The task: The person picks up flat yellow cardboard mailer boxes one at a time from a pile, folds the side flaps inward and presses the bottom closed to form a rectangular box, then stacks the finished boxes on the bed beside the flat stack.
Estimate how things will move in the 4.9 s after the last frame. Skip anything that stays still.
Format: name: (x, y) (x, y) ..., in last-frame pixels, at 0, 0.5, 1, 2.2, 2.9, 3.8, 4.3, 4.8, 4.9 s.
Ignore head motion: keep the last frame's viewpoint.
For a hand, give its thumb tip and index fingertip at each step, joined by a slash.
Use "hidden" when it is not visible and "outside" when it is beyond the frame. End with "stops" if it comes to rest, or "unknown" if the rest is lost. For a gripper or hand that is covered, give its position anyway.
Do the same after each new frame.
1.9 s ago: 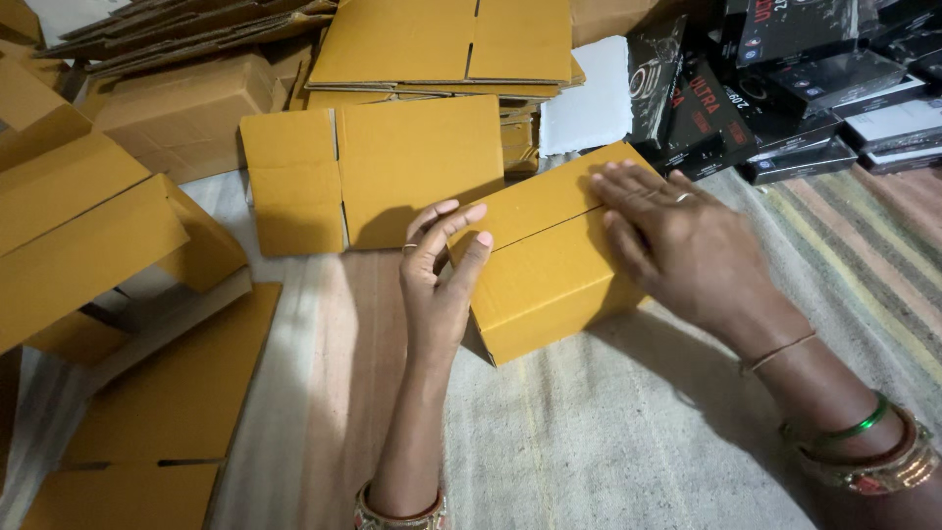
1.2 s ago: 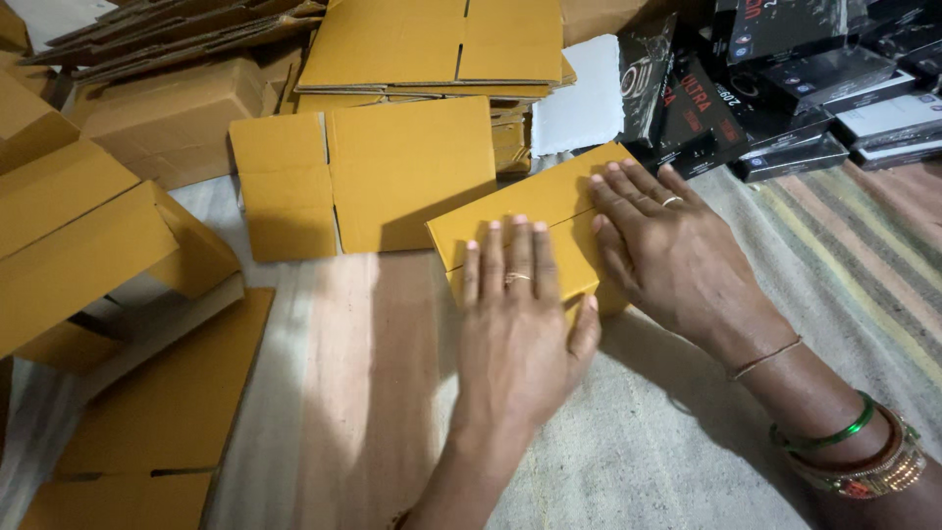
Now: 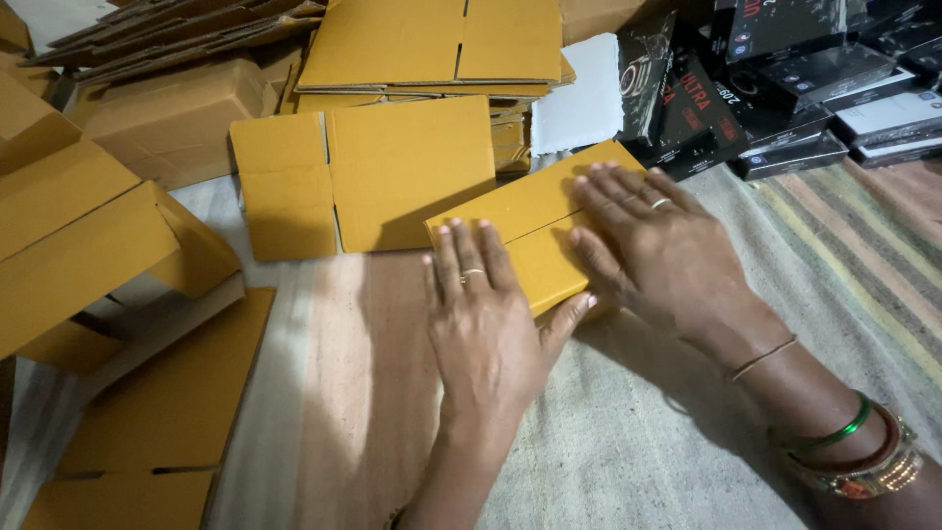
folded yellow cardboard box: (559, 247) (561, 237) (558, 248) (554, 239) (550, 259) (553, 276) (558, 278) stops
left hand: (587, 294)/(477, 227) (593, 303)/(535, 204) (457, 246)/(449, 248) (499, 295)/(389, 217) (512, 358)/(498, 285) (484, 289)/(463, 315) (501, 301)/(431, 250) (490, 286)/(476, 293) (489, 287)/(477, 294)
right hand: (571, 258)/(579, 182) (566, 249)/(550, 193) (634, 186)/(639, 172) (675, 192)/(643, 151) (665, 229)/(639, 229) (629, 230)/(638, 201) (635, 253)/(621, 143) (613, 221)/(626, 219) (610, 221)/(624, 214)

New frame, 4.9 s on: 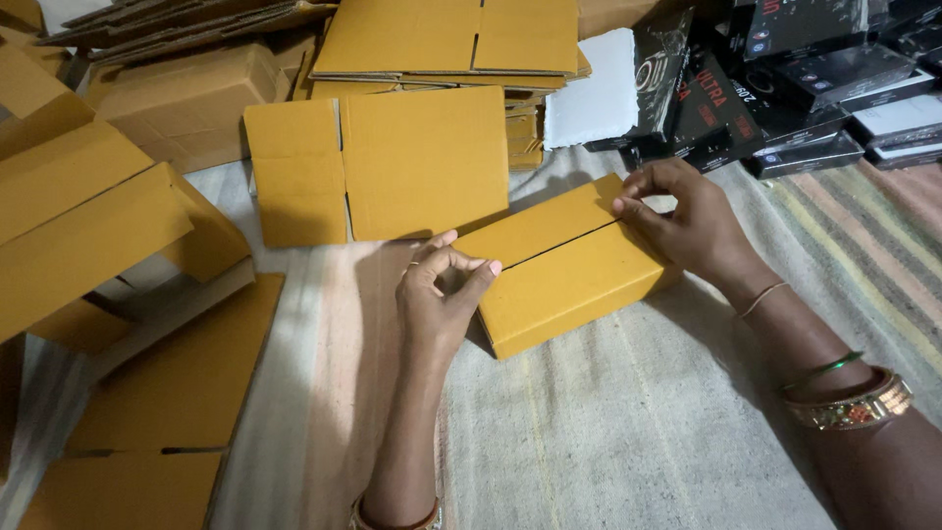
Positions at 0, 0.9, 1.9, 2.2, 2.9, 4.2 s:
folded yellow cardboard box: (567, 264) (564, 265) (549, 248) (545, 246) (525, 262) (558, 256)
left hand: (493, 267)/(481, 275) (494, 295)/(463, 250) (475, 277)/(449, 235) (542, 299)/(456, 203) (632, 285)/(575, 167) (516, 268)/(449, 229)
right hand: (616, 206)/(630, 201) (615, 224)/(621, 212) (619, 181)/(600, 151) (608, 185)/(594, 157) (592, 188)/(572, 161) (634, 188)/(614, 164)

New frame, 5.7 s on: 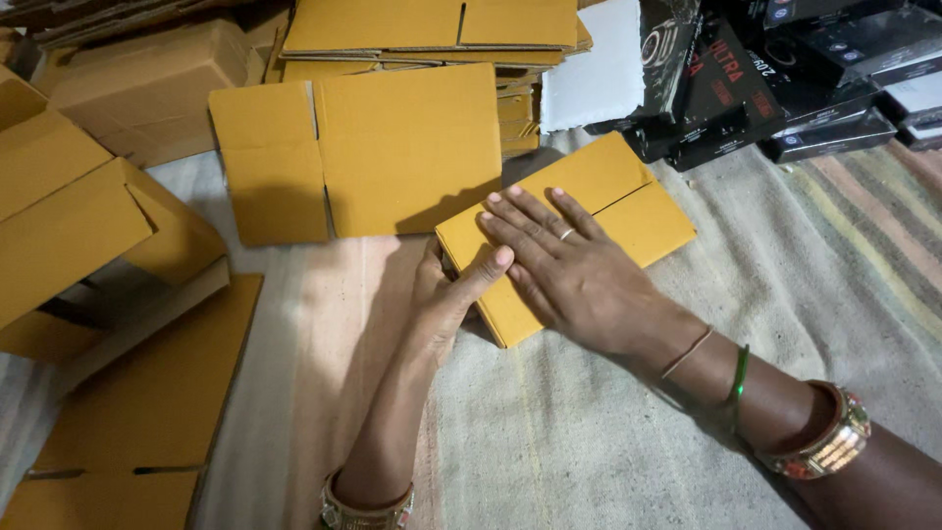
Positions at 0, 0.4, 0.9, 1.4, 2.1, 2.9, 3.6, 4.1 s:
folded yellow cardboard box: (565, 238) (564, 239) (567, 240) (588, 204) (604, 210) (601, 218) (654, 259) (665, 261)
left hand: (503, 255)/(479, 223) (506, 254)/(484, 233) (504, 259)/(479, 232) (582, 277)/(489, 195) (596, 285)/(518, 200) (588, 294)/(518, 217) (575, 297)/(567, 255) (573, 308)/(569, 261)
right hand: (514, 271)/(489, 212) (593, 193)/(597, 134) (551, 234)/(558, 165) (664, 142)/(665, 86) (683, 121)/(655, 113) (669, 128)/(646, 130) (673, 166)/(660, 203) (592, 244)/(581, 243)

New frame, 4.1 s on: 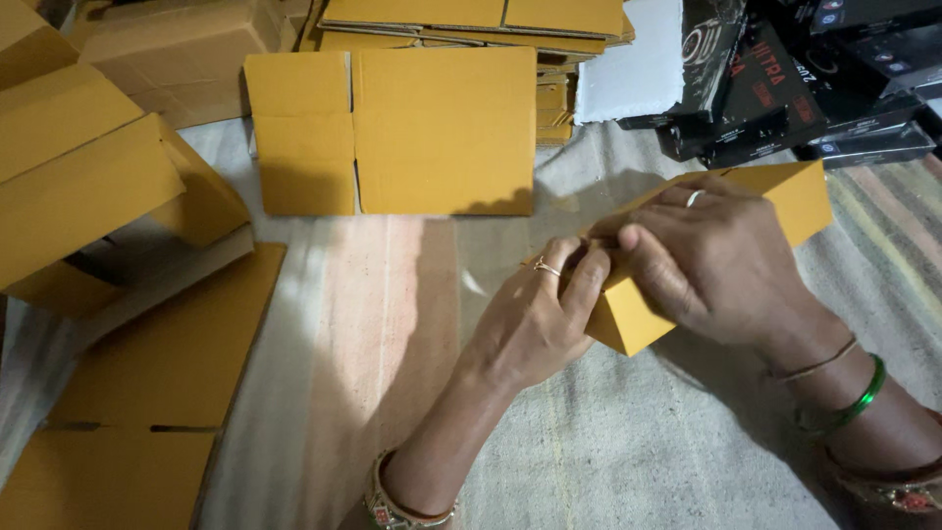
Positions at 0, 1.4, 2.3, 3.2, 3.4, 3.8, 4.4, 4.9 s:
folded yellow cardboard box: (696, 255) (671, 237) (625, 233) (621, 226) (605, 222) (582, 227) (571, 234) (585, 225)
left hand: (596, 299)/(598, 250) (605, 295)/(584, 226) (602, 263)/(569, 225) (581, 270)/(544, 215) (575, 265)/(474, 166) (656, 288)/(619, 131) (678, 268)/(651, 127) (613, 293)/(551, 157)
right hand: (627, 232)/(612, 233) (743, 128)/(725, 130) (714, 131)/(716, 97) (708, 129)/(674, 107) (696, 124)/(657, 121) (673, 131)/(646, 127) (667, 133)/(638, 119) (671, 125)/(639, 128)

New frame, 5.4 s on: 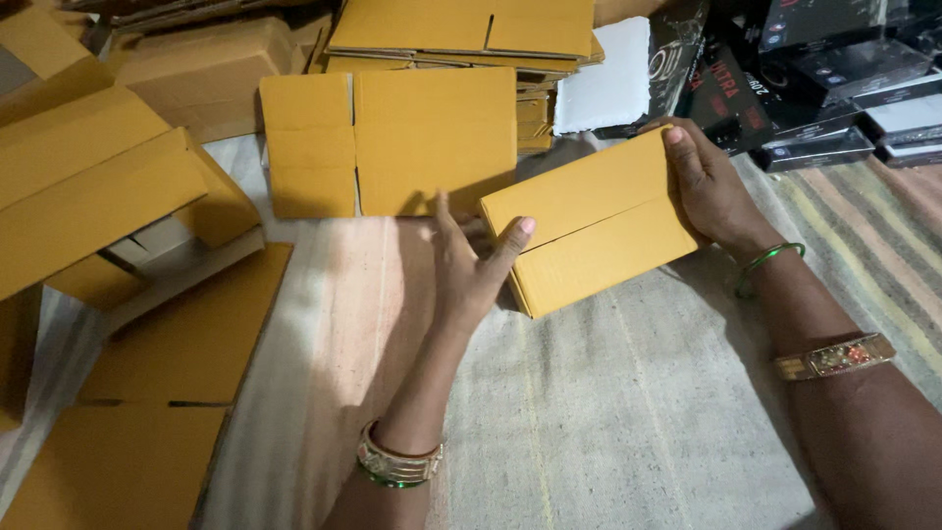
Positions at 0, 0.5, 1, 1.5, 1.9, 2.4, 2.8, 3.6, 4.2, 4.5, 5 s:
folded yellow cardboard box: (592, 222) (594, 230) (599, 242) (599, 249) (591, 262) (601, 253) (594, 253) (612, 224) (599, 233) (644, 270) (626, 286)
left hand: (532, 230)/(445, 198) (547, 246)/(520, 219) (539, 253)/(517, 223) (535, 276)/(515, 246) (535, 281)/(516, 255) (537, 276)/(514, 243) (533, 271)/(511, 248) (588, 308)/(532, 253) (582, 309)/(530, 251) (563, 334)/(545, 265) (546, 328)/(541, 267)
right hand: (670, 128)/(642, 129) (636, 155)/(636, 102) (604, 198)/(584, 146) (549, 256)/(522, 198) (630, 189)/(626, 137) (542, 277)/(512, 226) (647, 174)/(658, 123) (660, 194)/(643, 162) (688, 144)/(664, 133) (613, 255)/(605, 254) (683, 196)/(675, 225)

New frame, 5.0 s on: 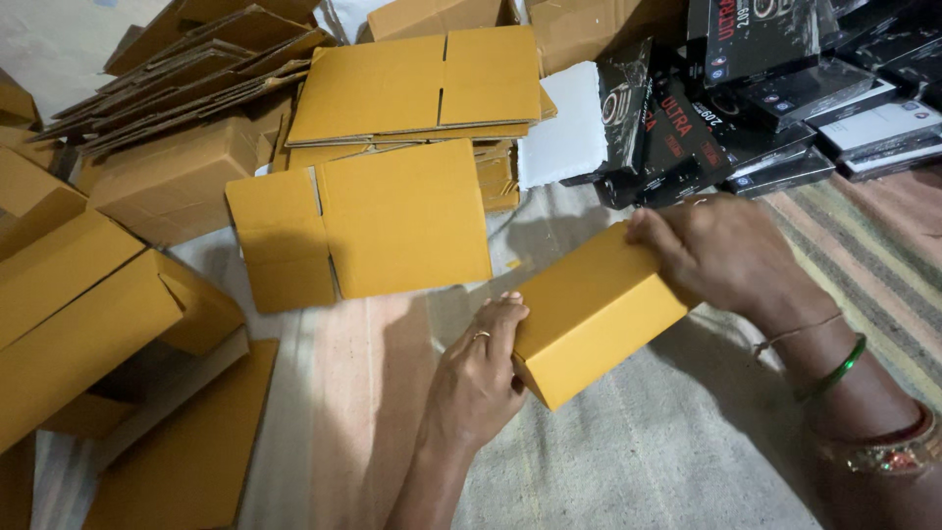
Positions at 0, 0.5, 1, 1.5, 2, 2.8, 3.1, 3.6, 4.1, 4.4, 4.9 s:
folded yellow cardboard box: (603, 312) (585, 298) (570, 300) (563, 300) (564, 299) (570, 278) outside hidden hidden hidden hidden
flat yellow cardboard box: (359, 227) (359, 227) (359, 227) (359, 227) (359, 227) (359, 227) (359, 227) (359, 227) (359, 225) (418, 224) (487, 242)
left hand: (534, 363)/(517, 306) (500, 327)/(519, 304) (607, 409)/(497, 307) (684, 296)/(582, 201) (641, 330)/(545, 226) (506, 315)/(488, 271) (77, 465)/(188, 281) (448, 284)/(349, 250) (332, 235)/(218, 259) (324, 241)/(314, 274) (413, 287)/(407, 262)
right hand: (641, 219)/(642, 243) (633, 219)/(622, 220) (604, 228)/(585, 209) (598, 235)/(569, 207) (605, 228)/(584, 207) (651, 169)/(611, 174) (670, 154)/(623, 171) (587, 235)/(590, 205) (588, 242)/(587, 206) (584, 242)/(585, 206) (630, 181)/(619, 165)

